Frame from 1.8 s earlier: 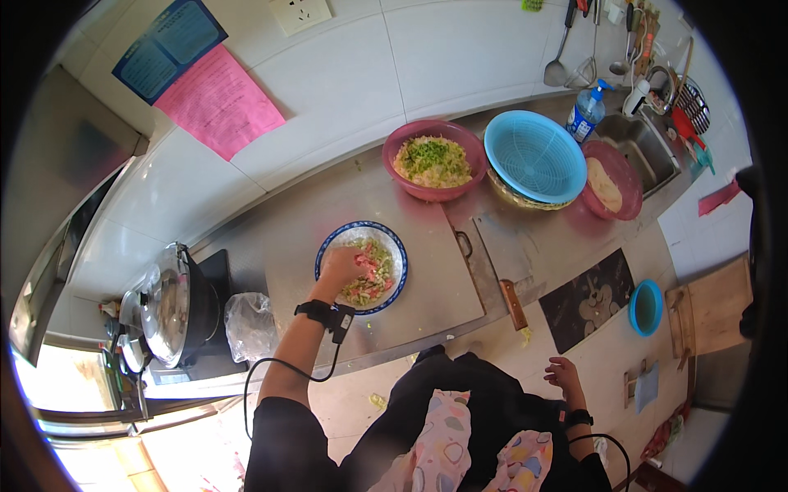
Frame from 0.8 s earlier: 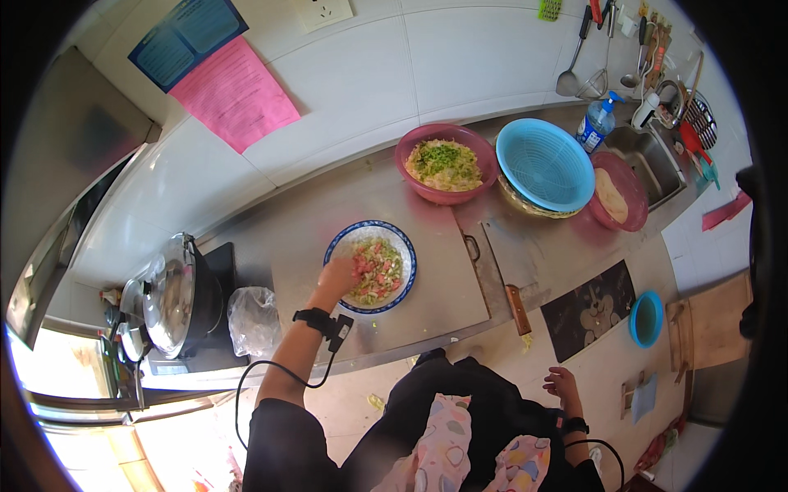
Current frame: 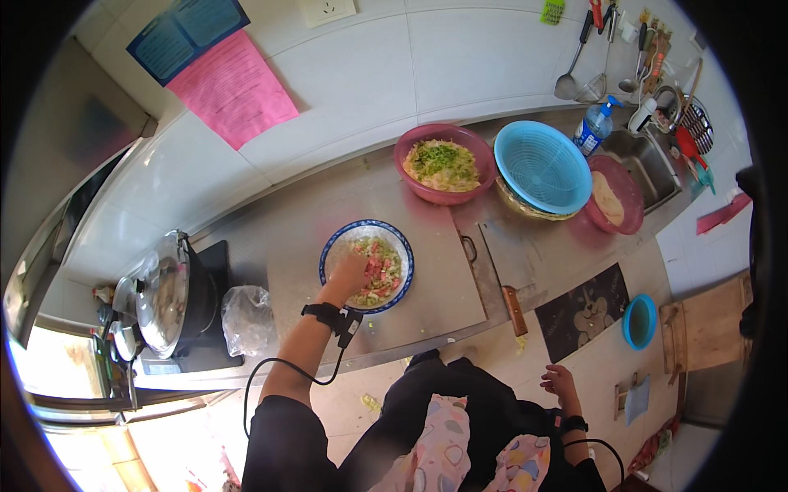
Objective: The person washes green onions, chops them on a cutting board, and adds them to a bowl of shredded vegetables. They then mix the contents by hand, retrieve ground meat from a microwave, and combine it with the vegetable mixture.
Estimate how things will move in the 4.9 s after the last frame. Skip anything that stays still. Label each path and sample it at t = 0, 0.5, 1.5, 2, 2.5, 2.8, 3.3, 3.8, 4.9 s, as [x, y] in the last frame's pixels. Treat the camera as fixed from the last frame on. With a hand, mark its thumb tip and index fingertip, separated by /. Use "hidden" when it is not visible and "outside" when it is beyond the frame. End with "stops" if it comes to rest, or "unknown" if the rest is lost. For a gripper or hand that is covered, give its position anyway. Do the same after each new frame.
left hand: [367, 272]/[367, 268] [379, 274]/[380, 264] [367, 273]/[369, 265] [363, 262]/[360, 260] [376, 271]/[377, 268] [361, 268]/[360, 261] [354, 266]/[352, 262] [351, 259]/[350, 249] [622, 334]/[619, 331]
right hand: [548, 374]/[547, 367] [549, 379]/[548, 373] [547, 382]/[546, 376] [546, 384]/[545, 377] [545, 385]/[544, 378] [545, 385]/[545, 379] [545, 388]/[545, 382] [540, 405]/[538, 402] [534, 485]/[534, 483]

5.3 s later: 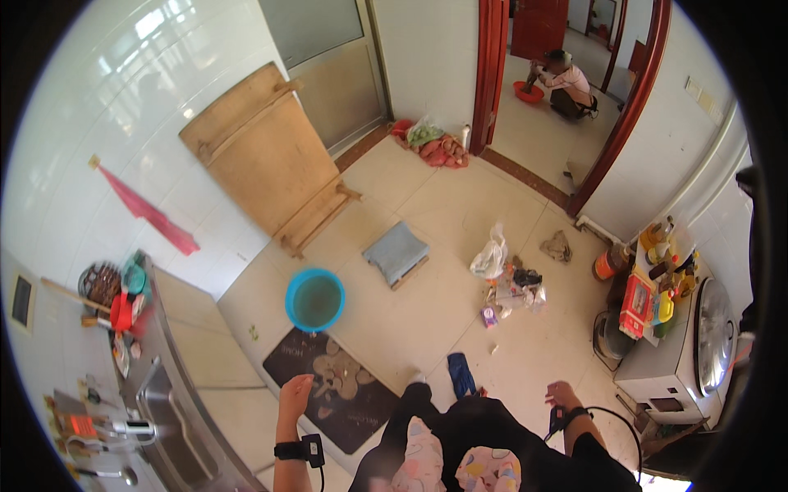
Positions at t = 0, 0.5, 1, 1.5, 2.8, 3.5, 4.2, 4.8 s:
left hand: [311, 379]/[311, 376] [353, 249]/[347, 255] [352, 272]/[349, 276] [398, 134]/[396, 139] [496, 81]/[496, 85] [451, 63]/[451, 65] [467, 49]/[465, 50] [535, 38]/[534, 40]
right hand: [548, 389]/[547, 387] [551, 342]/[549, 343] [546, 201]/[544, 203] [550, 160]/[550, 162] [512, 66]/[512, 70] [510, 48]/[510, 50] [539, 50]/[539, 52] [567, 52]/[567, 54]

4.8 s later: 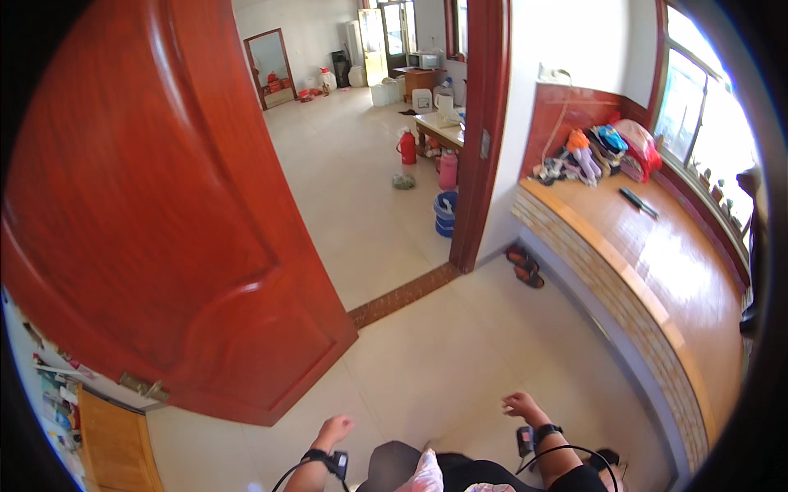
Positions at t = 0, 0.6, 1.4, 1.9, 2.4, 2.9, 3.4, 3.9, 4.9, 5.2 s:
left hand: [351, 424]/[349, 422] [372, 255]/[372, 256] [310, 243]/[308, 248] [318, 166]/[315, 170] [325, 149]/[323, 152] [343, 113]/[342, 115] [345, 109]/[344, 112] [364, 89]/[362, 91] [394, 73]/[396, 74] [397, 70]/[400, 71]
right hand: [504, 401]/[502, 402] [492, 295]/[491, 298] [413, 183]/[415, 187] [407, 157]/[410, 160] [401, 126]/[401, 128] [407, 112]/[408, 113] [401, 80]/[405, 82] [417, 76]/[421, 78] [418, 75]/[419, 76] [421, 70]/[422, 71]

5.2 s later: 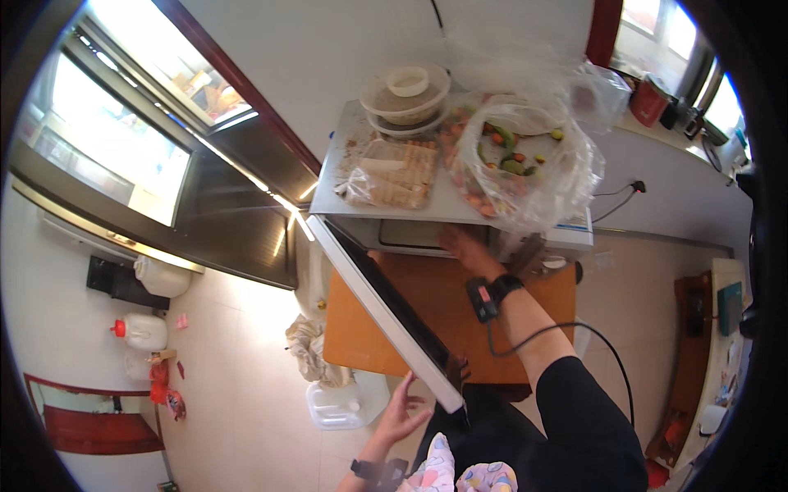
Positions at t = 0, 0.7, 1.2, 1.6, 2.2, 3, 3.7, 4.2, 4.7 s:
white bowl of ground meat: hidden [444, 240] [521, 360] [546, 439] [538, 455] [536, 453] [529, 459] [527, 456] [537, 461]
microwave door: [388, 314] [375, 319] [386, 310] [412, 274] [373, 237] [342, 252] [342, 252] [342, 252] hidden
left hand: [430, 412]/[410, 375] [431, 411]/[427, 397] [445, 387]/[440, 370] [485, 373]/[496, 365] [472, 301]/[476, 295] [412, 397]/[419, 392] [407, 366]/[408, 366] [487, 314]/[487, 305] [481, 261]/[490, 265]
right hand: [452, 236]/[445, 225] [461, 251]/[460, 237] [534, 382]/[539, 363] [541, 465]/[550, 451] [529, 476]/[540, 465] [525, 472]/[536, 462] [521, 475]/[531, 468] [517, 473]/[530, 464] [519, 474]/[529, 471]

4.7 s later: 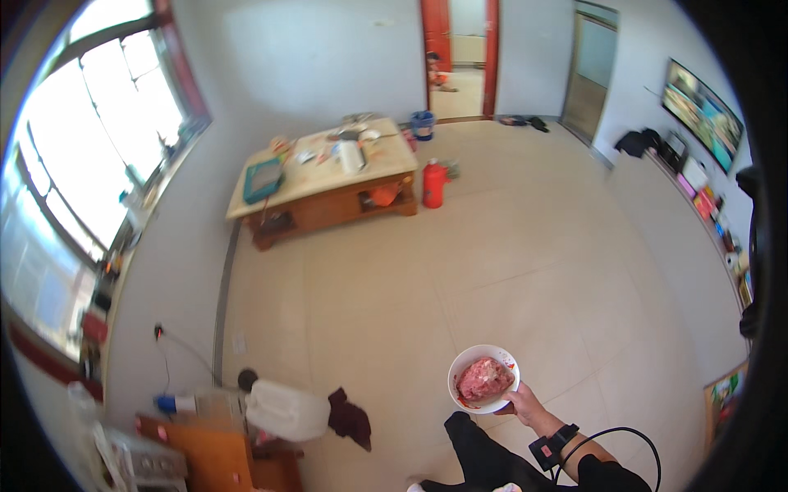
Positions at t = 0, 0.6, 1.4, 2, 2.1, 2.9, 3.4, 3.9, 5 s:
white bowl of ground meat: [483, 379] [525, 256] [523, 174] [532, 124] [531, 120] [494, 83] [478, 74] [491, 71] [500, 63]
left hand: [250, 486]/[254, 476] [307, 347]/[306, 348] [388, 225]/[387, 227] [458, 128]/[458, 131] [460, 121]/[460, 125] [445, 96]/[444, 98] [432, 100]/[431, 101] [441, 79]/[440, 81] [469, 67]/[469, 68]
right hand: [504, 397]/[499, 379] [541, 275]/[542, 267] [533, 183]/[533, 182] [537, 126]/[538, 128] [536, 123]/[538, 125] [498, 83]/[499, 85] [483, 74]/[482, 76] [491, 71]/[493, 72] [501, 62]/[502, 64]

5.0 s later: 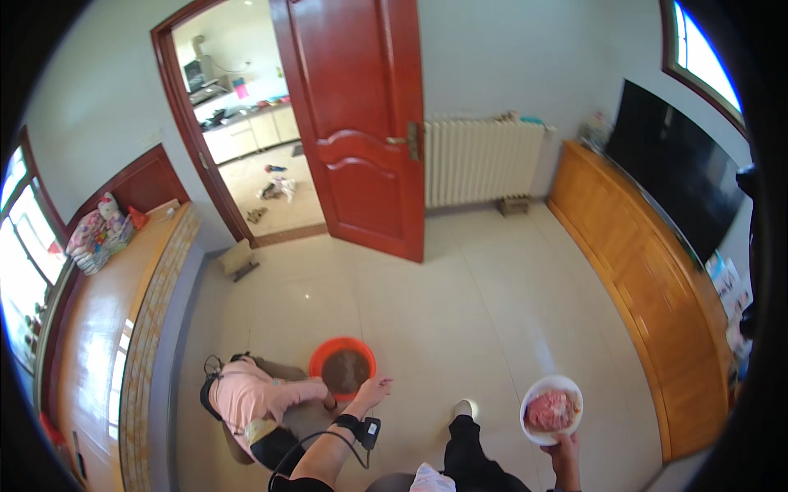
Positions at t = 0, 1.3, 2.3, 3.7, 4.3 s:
white bowl of ground meat: [550, 411] [310, 183] [291, 131] [316, 106] [327, 99]
left hand: [387, 384]/[388, 380] [285, 306]/[286, 313] [249, 215]/[249, 220] [269, 146]/[269, 148] [303, 105]/[304, 105]
right hand: [558, 435]/[562, 417] [322, 180]/[320, 182] [295, 131]/[297, 132] [316, 105]/[318, 107] [326, 98]/[328, 100]

